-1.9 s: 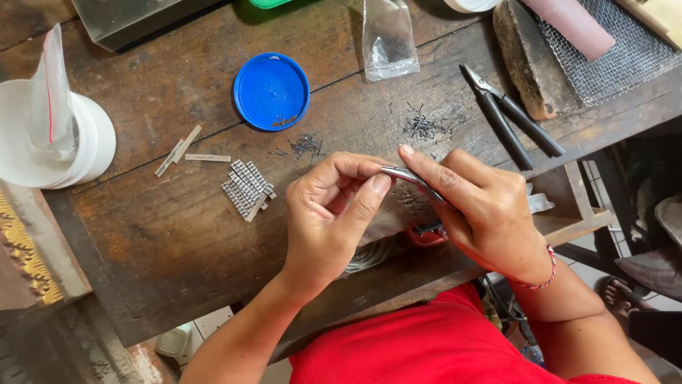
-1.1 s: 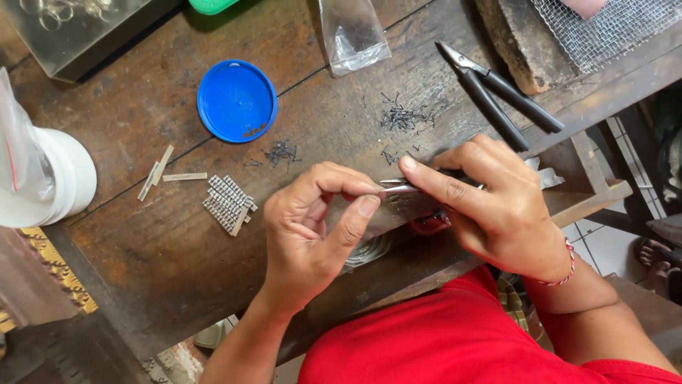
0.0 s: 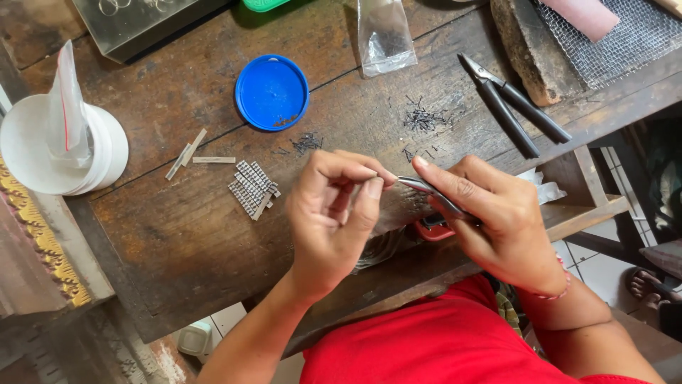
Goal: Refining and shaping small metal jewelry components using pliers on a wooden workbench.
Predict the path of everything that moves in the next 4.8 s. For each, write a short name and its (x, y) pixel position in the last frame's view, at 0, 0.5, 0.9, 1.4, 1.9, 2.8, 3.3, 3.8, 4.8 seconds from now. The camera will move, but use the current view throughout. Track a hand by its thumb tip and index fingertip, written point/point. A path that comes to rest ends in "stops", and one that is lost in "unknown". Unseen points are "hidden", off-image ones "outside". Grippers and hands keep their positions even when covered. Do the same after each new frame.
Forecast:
silver metal pliers: (433, 192) (436, 197) (440, 201) (424, 191) (476, 176) (513, 194) (512, 194) (505, 188) (498, 179)
left hand: (375, 183)/(365, 182) (385, 195)/(389, 192) (392, 194)/(395, 193) (389, 194)/(384, 202) (307, 155)/(312, 153) (388, 126)/(419, 134) (391, 133)/(423, 130) (377, 138)/(418, 143) (384, 131)/(412, 123)
right hand: (435, 195)/(419, 162) (449, 199)/(415, 171) (445, 214)/(412, 180) (435, 199)/(421, 170) (493, 156)/(477, 153) (521, 174)/(504, 164) (527, 172)/(503, 162) (524, 163)/(499, 155) (522, 171)/(491, 150)

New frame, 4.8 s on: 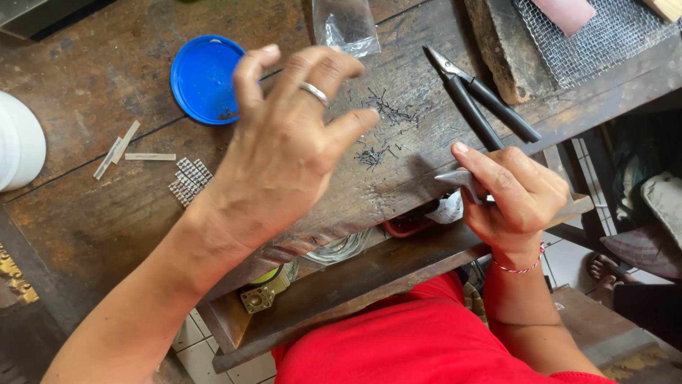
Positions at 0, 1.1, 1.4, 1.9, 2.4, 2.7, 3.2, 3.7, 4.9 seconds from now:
silver metal pliers: (465, 178) (466, 182) (466, 181) (462, 179) (444, 183) (376, 223) (370, 214) (366, 214) (370, 224)
tiny metal wire piece: hidden hidden hidden hidden hidden (326, 213) (320, 213) (323, 208) (307, 229)
left hand: (340, 124)/(371, 117) (319, 94)/(319, 79) (337, 129)/(331, 110) (337, 117)/(336, 103) (291, 198)/(299, 188) (302, 209)/(311, 198) (314, 215)/(315, 207) (323, 219)/(314, 210) (300, 230)/(276, 239)
right hand: (489, 169)/(458, 146) (490, 164)/(459, 150) (492, 166)/(461, 149) (492, 172)/(458, 148) (429, 179)/(417, 153) (372, 224)/(354, 189) (394, 213)/(352, 185) (376, 210)/(357, 187) (380, 234)/(342, 202)

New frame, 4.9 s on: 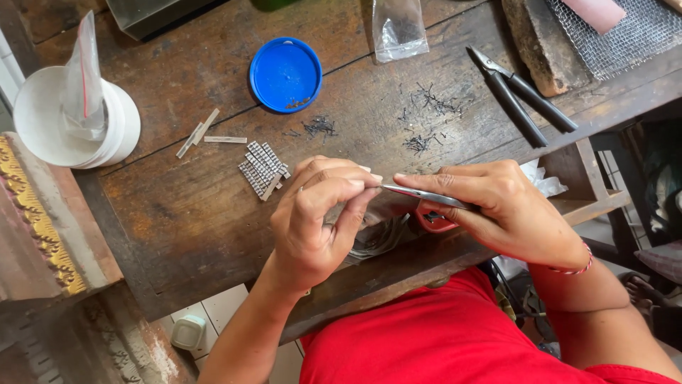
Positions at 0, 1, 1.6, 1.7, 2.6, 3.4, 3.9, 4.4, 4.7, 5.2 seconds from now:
silver metal pliers: (424, 195) (428, 198) (433, 205) (430, 198) (446, 149) (456, 154) (461, 181) (429, 219) (423, 220) (421, 222)
tiny metal wire piece: (380, 186) (385, 193) (387, 201) (386, 193) hidden hidden hidden hidden hidden hidden
left hand: (371, 190)/(356, 190) (376, 197)/(359, 201) (376, 204)/(364, 208) (375, 202)/(363, 202) (325, 143)/(338, 135) (394, 69)/(391, 111) (406, 168)/(410, 171) (387, 196)/(394, 200) (382, 198)/(386, 200) (377, 199)/(384, 200)
right hand: (433, 205)/(398, 176) (442, 203)/(401, 182) (433, 220)/(397, 196) (435, 206)/(398, 187) (476, 143)/(444, 125) (486, 152)/(453, 132) (453, 191)/(425, 165) (430, 233)/(395, 225) (426, 236)/(390, 229) (425, 237)/(387, 231)

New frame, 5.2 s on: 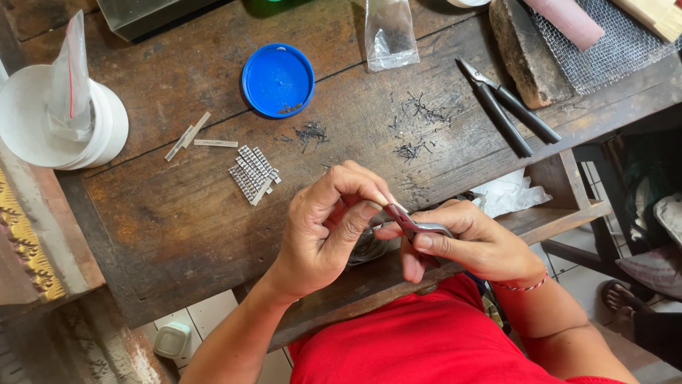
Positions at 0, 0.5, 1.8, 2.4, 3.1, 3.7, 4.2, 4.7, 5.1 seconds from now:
silver metal pliers: (413, 227) (414, 226) (410, 226) (412, 227) (419, 213) (409, 196) (402, 197) (412, 183) (400, 188)
tiny metal wire piece: (385, 206) (386, 206) (386, 204) (389, 205) (390, 203) (372, 186) (369, 180) (366, 172) (362, 185)
left hand: (371, 203)/(377, 204) (374, 204)/(380, 205) (374, 202)/(379, 203) (376, 201)/(382, 202) (378, 202)/(379, 206) (361, 192)/(366, 194) (368, 195)/(358, 191) (360, 182)/(355, 173) (372, 193)/(356, 178)
right hand: (417, 242)/(380, 236) (419, 241)/(379, 239) (418, 241)/(376, 237) (420, 241)/(377, 240) (439, 217)/(403, 188) (437, 206)/(395, 168) (407, 204)/(388, 171) (425, 190)/(403, 154) (425, 195)/(393, 163)

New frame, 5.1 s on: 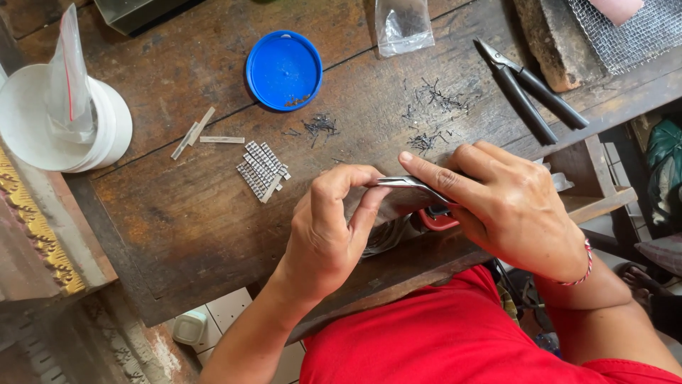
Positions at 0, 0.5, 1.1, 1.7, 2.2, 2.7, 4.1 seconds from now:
silver metal pliers: (413, 183) (429, 173) (534, 151) (537, 160) (542, 157) (535, 156) (417, 169)
left hand: (384, 190)/(367, 176) (377, 170)/(373, 164) (419, 168)/(426, 133) (446, 159)/(425, 139) (424, 130)/(434, 121) (425, 139)/(431, 123) (373, 163)/(344, 147)
right hand: (440, 189)/(406, 157) (456, 158)/(425, 147) (526, 137)/(530, 116) (542, 149)/(532, 125) (539, 148)/(535, 124) (532, 145)/(532, 124) (429, 168)/(409, 145)

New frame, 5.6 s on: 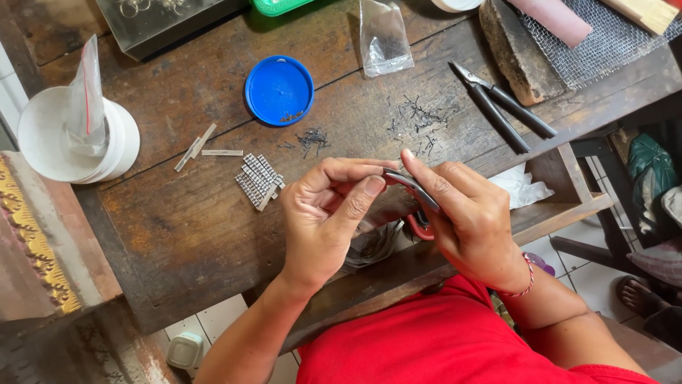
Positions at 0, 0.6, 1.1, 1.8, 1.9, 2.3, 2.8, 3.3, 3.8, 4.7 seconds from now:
silver metal pliers: (415, 186) (413, 186) (429, 183) (425, 199) (424, 199) (414, 186) (413, 181) (407, 183) (488, 158) (484, 161)
tiny metal wire piece: (385, 172) (385, 172) (377, 164) (387, 192) (387, 191) (380, 178) (378, 177) (374, 179) hidden hidden
left hand: (379, 184)/(379, 176) (389, 184)/(377, 179) (365, 171)/(370, 162) (372, 189)/(377, 196) (370, 188)/(377, 195) (367, 182)/(372, 179) (368, 186)/(356, 167) (370, 184)/(358, 165) (279, 147)/(299, 140) (323, 174)/(319, 169)
right hand: (414, 195)/(408, 157) (419, 192)/(404, 161) (434, 184)/(413, 152) (439, 205)/(397, 180) (438, 203)/(398, 177) (439, 187)/(410, 164) (442, 175)/(402, 158) (443, 168)/(399, 161) (494, 145)/(482, 128) (489, 147)/(474, 131)

